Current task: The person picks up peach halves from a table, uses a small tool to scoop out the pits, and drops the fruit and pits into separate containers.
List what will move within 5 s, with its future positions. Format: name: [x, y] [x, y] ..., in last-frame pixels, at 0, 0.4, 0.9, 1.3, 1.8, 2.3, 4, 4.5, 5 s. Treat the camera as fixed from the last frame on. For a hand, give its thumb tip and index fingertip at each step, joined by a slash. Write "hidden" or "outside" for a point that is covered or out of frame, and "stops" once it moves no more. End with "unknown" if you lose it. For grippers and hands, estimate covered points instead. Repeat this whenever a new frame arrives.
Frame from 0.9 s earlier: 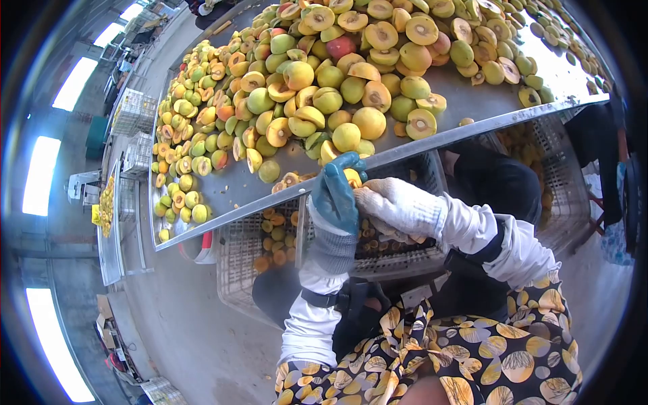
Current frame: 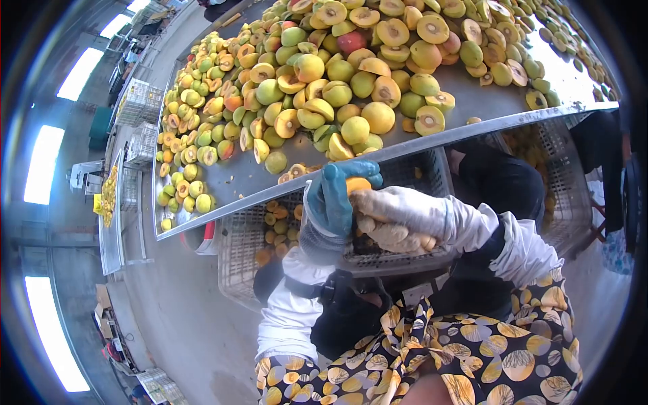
wooden-handled pitting tool: [397, 228] [375, 217] [380, 202] [375, 202] [378, 193] [396, 212] [397, 211] [383, 195] [399, 222]
yellow-orange peach half: [357, 187] [292, 195] hidden hidden hidden hidden hidden hidden hidden
yellow-green peach half: [275, 162] [275, 162] [263, 147] [320, 173] [345, 174] [357, 177] hidden hidden hidden
yellow peach half: hidden hidden hidden hidden hidden hidden [330, 180] [351, 182] [358, 179]
peach pit with flesh: hidden [352, 213] [364, 199] hidden hidden hidden hidden hidden hidden
left hand: [325, 170]/[366, 168] [259, 177]/[297, 169] [275, 141]/[260, 147] [321, 161]/[316, 150] [315, 167]/[346, 156] [334, 166]/[364, 164] [342, 181]/[321, 159] [319, 168]/[347, 153] [330, 172]/[359, 160]
right hand: [363, 193]/[372, 227] [354, 224]/[376, 245] [367, 214]/[385, 202] [351, 171]/[346, 210] [355, 193]/[373, 199] [367, 184]/[377, 219] [372, 175]/[372, 216] [362, 193]/[379, 194] [364, 186]/[376, 220]

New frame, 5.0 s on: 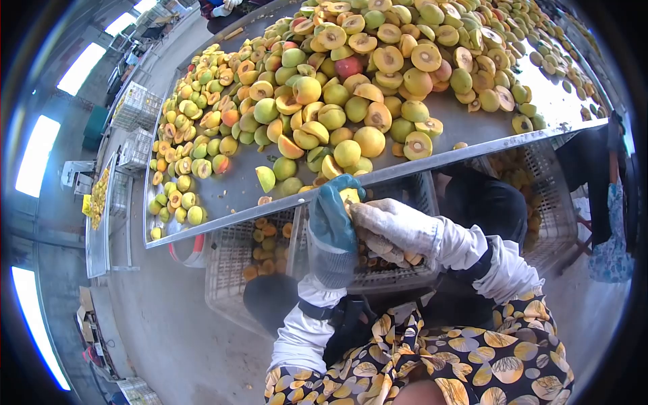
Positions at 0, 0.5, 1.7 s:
wooden-handled pitting tool: [387, 240] [394, 241] [382, 224]
left hand: [324, 192]/[351, 182] [330, 194]/[356, 184] [280, 185]/[266, 170]
right hand: [355, 206]/[365, 238] [362, 207]/[368, 241] [364, 236]/[380, 226]

